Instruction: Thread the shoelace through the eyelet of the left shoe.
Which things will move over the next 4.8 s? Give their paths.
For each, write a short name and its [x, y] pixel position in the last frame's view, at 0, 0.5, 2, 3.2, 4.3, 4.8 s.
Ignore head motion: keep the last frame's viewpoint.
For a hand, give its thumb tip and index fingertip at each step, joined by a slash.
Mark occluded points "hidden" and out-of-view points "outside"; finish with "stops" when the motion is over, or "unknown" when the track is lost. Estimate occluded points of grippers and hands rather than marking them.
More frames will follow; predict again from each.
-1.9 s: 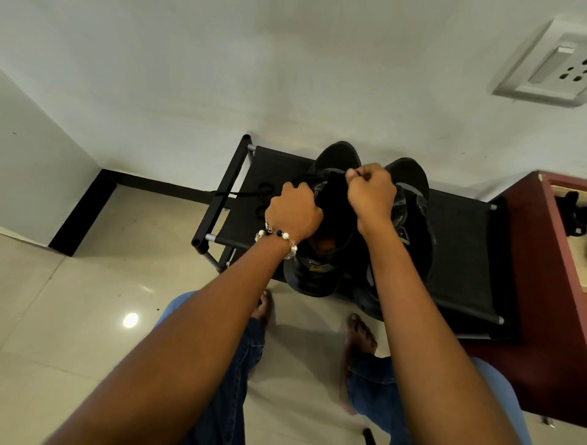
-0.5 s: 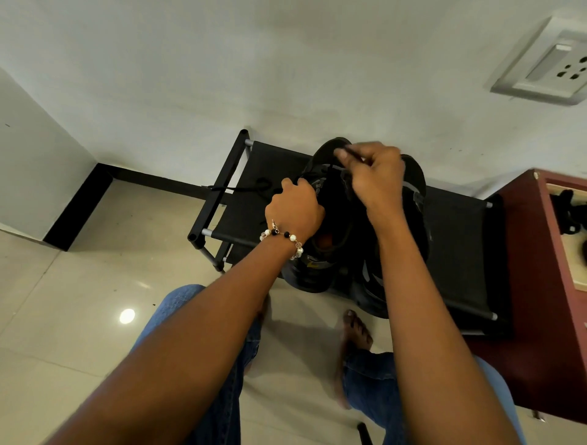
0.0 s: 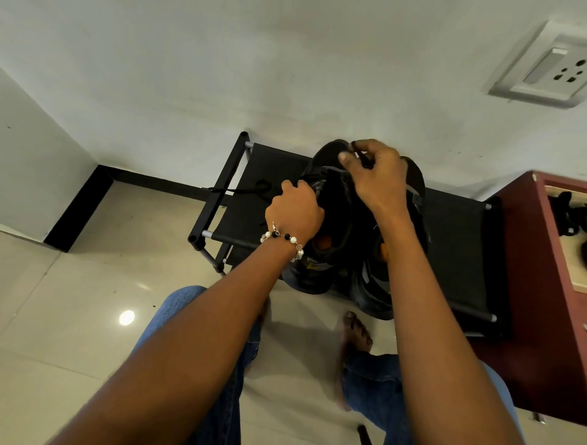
black shoelace: [360, 154] [373, 131] [360, 166] [329, 175] [370, 119] [330, 178]
right hand: [341, 151]/[347, 148] [378, 124]/[375, 122] [354, 165]/[344, 170] [331, 180]/[328, 181] [380, 102]/[377, 97] [334, 183]/[340, 176]

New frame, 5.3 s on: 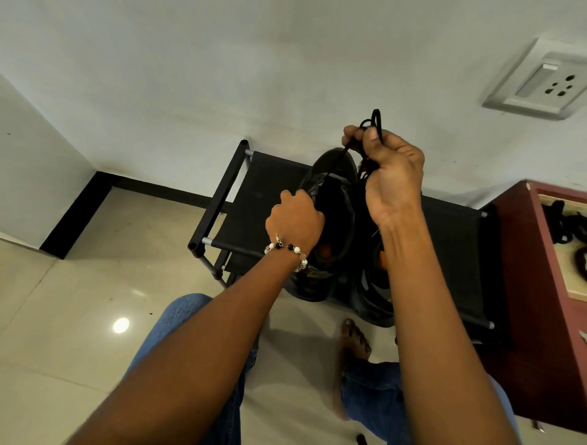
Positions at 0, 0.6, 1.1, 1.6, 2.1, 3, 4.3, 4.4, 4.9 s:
black shoelace: [369, 139] [389, 160] [360, 195] [378, 166] [392, 149] [355, 187] [357, 198] [358, 197] [362, 192]
left hand: [311, 203]/[303, 206] [313, 203]/[303, 204] [314, 207]/[307, 184] [311, 208]/[306, 183] [313, 209]/[305, 182] [338, 176]/[340, 178] [337, 186]/[337, 187] [340, 187]/[341, 188] [324, 172]/[327, 178]
right hand: [365, 133]/[356, 131] [373, 158]/[372, 162] [338, 176]/[340, 187] [367, 164]/[363, 169] [397, 136]/[392, 141] [360, 195]/[361, 200] [357, 208]/[356, 222] [355, 209]/[360, 223] [352, 223]/[354, 222]

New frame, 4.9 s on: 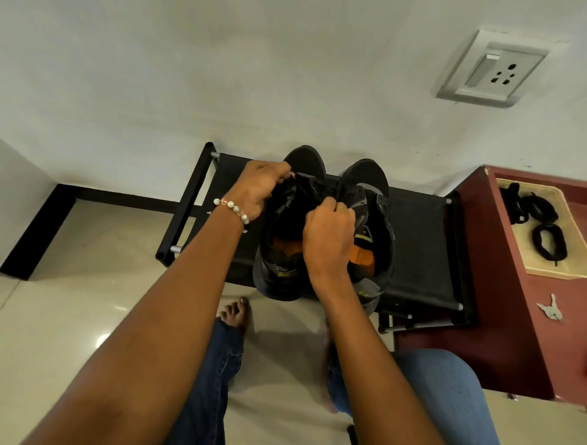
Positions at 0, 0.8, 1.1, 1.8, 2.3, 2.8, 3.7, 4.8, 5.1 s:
black shoelace: [328, 188] [330, 188] [329, 190] [335, 186] [340, 184] [366, 141] [324, 135] [330, 142] [346, 174]
left hand: [290, 171]/[293, 177] [307, 182]/[303, 183] [288, 167]/[298, 165] [281, 166]/[299, 162] [334, 169]/[330, 157] [327, 119]/[356, 131] [319, 124]/[332, 97] [325, 131]/[351, 110] [329, 183]/[352, 169]
right hand: [322, 220]/[323, 219] [320, 220]/[326, 213] [321, 218]/[327, 214] [333, 198]/[342, 202] [322, 201]/[334, 162] [373, 149]/[358, 162] [334, 217]/[330, 236] [343, 185]/[340, 212] [370, 141]/[363, 163]

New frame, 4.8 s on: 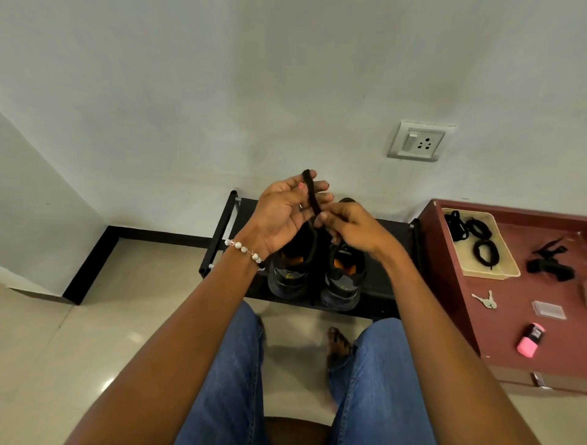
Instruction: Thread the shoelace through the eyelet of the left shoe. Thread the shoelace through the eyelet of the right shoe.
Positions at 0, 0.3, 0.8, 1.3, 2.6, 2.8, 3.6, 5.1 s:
black shoelace: [311, 193] [320, 208] [304, 195] [313, 195] [337, 230] [365, 233] [465, 250] [464, 256]
black shoelace: [486, 253] [486, 253] [486, 253] [486, 253] [486, 253] [486, 253] hidden [499, 243]
left hand: [307, 188]/[320, 177] [312, 213]/[325, 205] [304, 198]/[312, 184] [309, 192]/[323, 180] [334, 212]/[346, 218] [359, 216]/[367, 226] [434, 239]/[444, 238] [447, 235]/[458, 236]
right hand: [320, 214]/[319, 229] [329, 192]/[327, 203] [314, 230]/[315, 239] [328, 214]/[325, 228] [346, 226]/[338, 226] [372, 228]/[364, 231] [469, 245]/[472, 256] [494, 245]/[498, 252]

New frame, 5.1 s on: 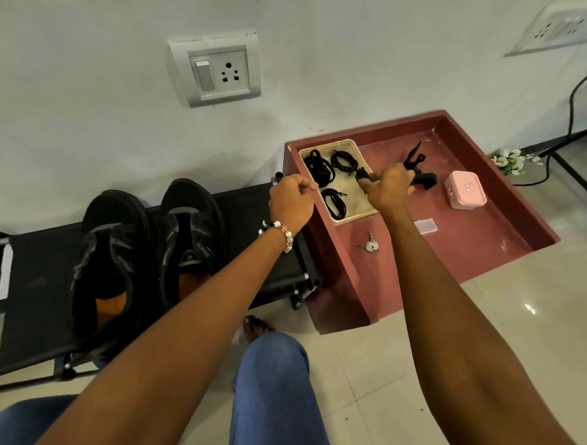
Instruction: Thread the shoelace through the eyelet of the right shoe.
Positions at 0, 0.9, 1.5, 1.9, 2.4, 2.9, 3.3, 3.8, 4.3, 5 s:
black shoelace: [363, 175] [76, 263] [52, 292] [80, 285] [185, 228] [162, 216] [159, 217] [163, 219] [166, 219] [159, 221]
left hand: [305, 189]/[317, 186] [106, 280]/[108, 253] [86, 269]/[71, 245] [101, 250]/[79, 224] [140, 224]/[146, 221] [177, 223]/[166, 214] [161, 217]/[164, 213] [167, 218]/[166, 212] [166, 216]/[167, 210] [153, 219]/[158, 217]
right hand: [359, 180]/[366, 186] [128, 227]/[125, 231] [122, 257]/[131, 222] [123, 254]/[104, 240] [202, 208]/[198, 213] [182, 211]/[181, 210] [183, 210]/[180, 215] [176, 217]/[176, 223] [183, 210]/[191, 214] [182, 211]/[182, 230]

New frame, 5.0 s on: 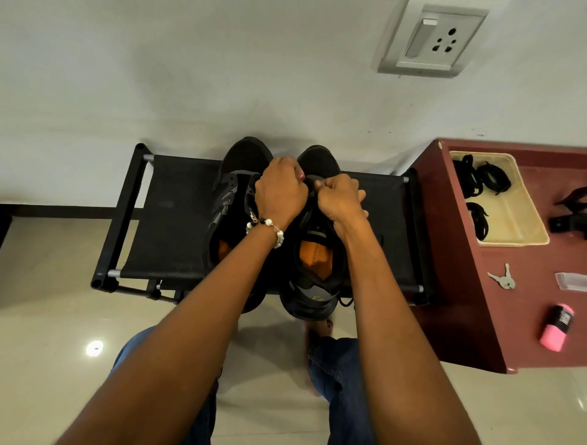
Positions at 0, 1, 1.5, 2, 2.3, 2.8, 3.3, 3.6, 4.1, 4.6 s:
black shoelace: [312, 184] [371, 242] [370, 242] [272, 138] [354, 188] [349, 160] [323, 151] [351, 166] [346, 163] [319, 149]
left hand: [292, 178]/[299, 178] [294, 180]/[288, 178] [303, 181]/[294, 184] [243, 108]/[252, 125] [339, 163]/[344, 141] [290, 143]/[297, 148] [288, 136]/[292, 148] [340, 164]/[344, 134] [265, 130]/[264, 117] [252, 135]/[265, 128]
right hand: [318, 179]/[318, 199] [320, 184]/[316, 193] [319, 181]/[316, 192] [314, 175]/[317, 196] [343, 149]/[347, 174] [388, 176]/[393, 180] [344, 165]/[342, 169] [350, 154]/[349, 172] [367, 156]/[362, 173] [369, 162]/[365, 177]

